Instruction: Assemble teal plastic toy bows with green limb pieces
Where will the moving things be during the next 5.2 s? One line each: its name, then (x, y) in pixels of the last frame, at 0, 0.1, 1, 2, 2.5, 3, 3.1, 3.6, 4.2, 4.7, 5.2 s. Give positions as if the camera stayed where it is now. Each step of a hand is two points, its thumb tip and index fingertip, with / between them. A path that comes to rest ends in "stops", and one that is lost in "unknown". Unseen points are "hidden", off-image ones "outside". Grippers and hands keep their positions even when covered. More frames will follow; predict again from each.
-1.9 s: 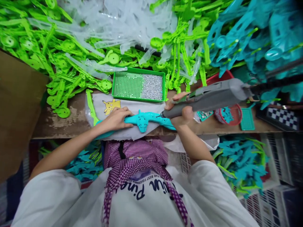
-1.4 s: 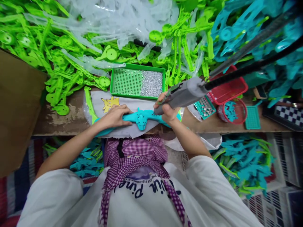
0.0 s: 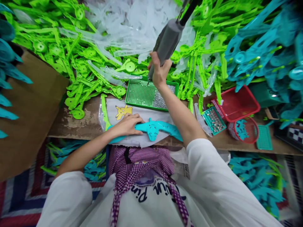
grey electric screwdriver: (166, 45) (177, 40) (209, 114) (176, 81) (184, 75) (180, 47) (175, 47) (178, 47) (270, 124) (239, 119) (227, 112)
right hand: (150, 50)/(149, 57) (162, 45)/(157, 54) (189, 123)/(180, 116) (160, 89)/(153, 84) (163, 83)/(158, 81) (161, 57)/(156, 58) (158, 53)/(154, 56) (164, 51)/(158, 52) (229, 128)/(208, 114) (213, 125)/(198, 115) (207, 118)/(192, 113)

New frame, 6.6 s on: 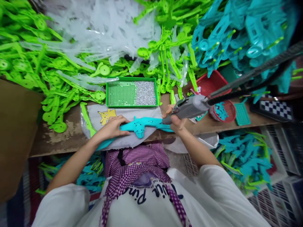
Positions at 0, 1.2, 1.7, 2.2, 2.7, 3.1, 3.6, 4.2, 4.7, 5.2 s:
grey electric screwdriver: (187, 108) (137, 45) hidden (287, 110) (184, 47) (140, 43) stops
teal toy bow with green limbs: (139, 126) (140, 127) (137, 125) (140, 128) (140, 126) (140, 126) (138, 130) (140, 131) stops
left hand: (129, 134)/(129, 124) (130, 134)/(130, 125) (131, 132)/(131, 117) (175, 124)/(173, 111) (178, 93)/(167, 83) (151, 99)/(133, 87) (164, 119)/(159, 102) (175, 136)/(176, 118) (176, 136)/(177, 117) (176, 139)/(181, 124)
right hand: (172, 116)/(166, 111) (129, 50)/(126, 58) (219, 93)/(197, 86) (208, 100)/(193, 98) (184, 99)/(182, 103) (173, 105)/(176, 105) (172, 104)/(176, 106) (181, 102)/(181, 106) (186, 105)/(184, 109) (188, 108)/(185, 111)

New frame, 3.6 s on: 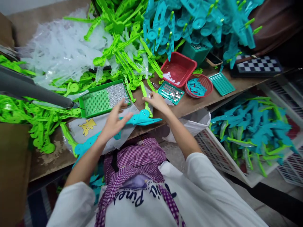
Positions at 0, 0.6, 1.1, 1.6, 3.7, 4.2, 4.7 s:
grey electric screwdriver: (31, 90) (31, 90) (31, 90) (31, 90) (21, 88) (77, 64) (82, 63)
left hand: (130, 114)/(123, 100) (146, 127)/(144, 110) (145, 127)/(144, 109) (145, 129)/(150, 114) unknown
right hand: (142, 98)/(148, 99) (146, 94)/(151, 97) (149, 96)/(154, 99) (150, 97)/(155, 101) (21, 109)/(28, 93) (64, 69)/(80, 78) (71, 69)/(82, 76)

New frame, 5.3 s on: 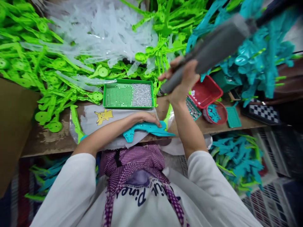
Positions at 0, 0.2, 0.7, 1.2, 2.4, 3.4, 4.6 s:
grey electric screwdriver: (208, 54) (222, 110) (205, 112) (199, 117) (137, 49) (184, 50) (210, 125)
left hand: (162, 128)/(159, 129) (161, 128)/(159, 129) (161, 128)/(157, 127) (160, 128)/(158, 128) (133, 131)/(136, 122) (157, 152)/(158, 148) (178, 130)/(177, 135)
right hand: (189, 63)/(169, 67) (211, 115)/(187, 108) (192, 120)/(174, 116) (184, 124)/(171, 121) (126, 52)/(125, 62) (170, 60)/(157, 51) (197, 133)/(176, 125)

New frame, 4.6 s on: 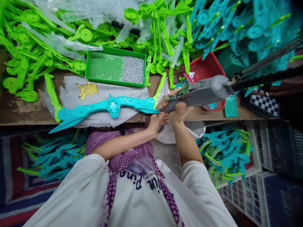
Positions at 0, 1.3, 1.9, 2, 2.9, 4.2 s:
grey electric screwdriver: (198, 94) outside (48, 10) (48, 19) (49, 16) outside
teal toy bow with green limbs: (113, 105) (113, 105) (113, 105) (113, 105) (113, 105) (118, 111)
left hand: (167, 111)/(165, 116) (124, 69)/(91, 35) (99, 72)/(64, 40) (99, 76)/(65, 44) (89, 72)/(64, 41) (49, 124)/(43, 115)
right hand: (182, 104)/(163, 101) (200, 68)/(199, 68) (200, 71)/(197, 71) (200, 72)/(196, 72) (134, 101)/(135, 97) (73, 125)/(76, 129)

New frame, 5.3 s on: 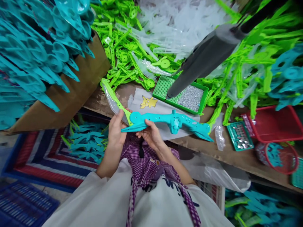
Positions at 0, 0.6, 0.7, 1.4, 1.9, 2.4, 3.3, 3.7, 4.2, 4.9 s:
teal toy bow with green limbs: (175, 121) (175, 118) (174, 118) (172, 120) (175, 118) (172, 116) (169, 119) (173, 112) (167, 106) (178, 105)
left hand: (123, 109)/(124, 109) (104, 110)/(122, 98) (108, 106)/(122, 98) (118, 101)/(125, 99) (116, 103)/(121, 104) (119, 104)/(120, 104) (120, 104)/(116, 100) (117, 102)/(111, 100) (212, 135)/(203, 124) (220, 138)/(210, 127)
right hand: (143, 120)/(139, 126) (144, 114)/(135, 120) (143, 113)/(134, 119) (142, 118)/(138, 126) (144, 115)/(136, 121) (155, 129)/(148, 130) (233, 118)/(233, 119) (265, 125)/(252, 129) outside/(274, 131) (287, 80)/(261, 80)

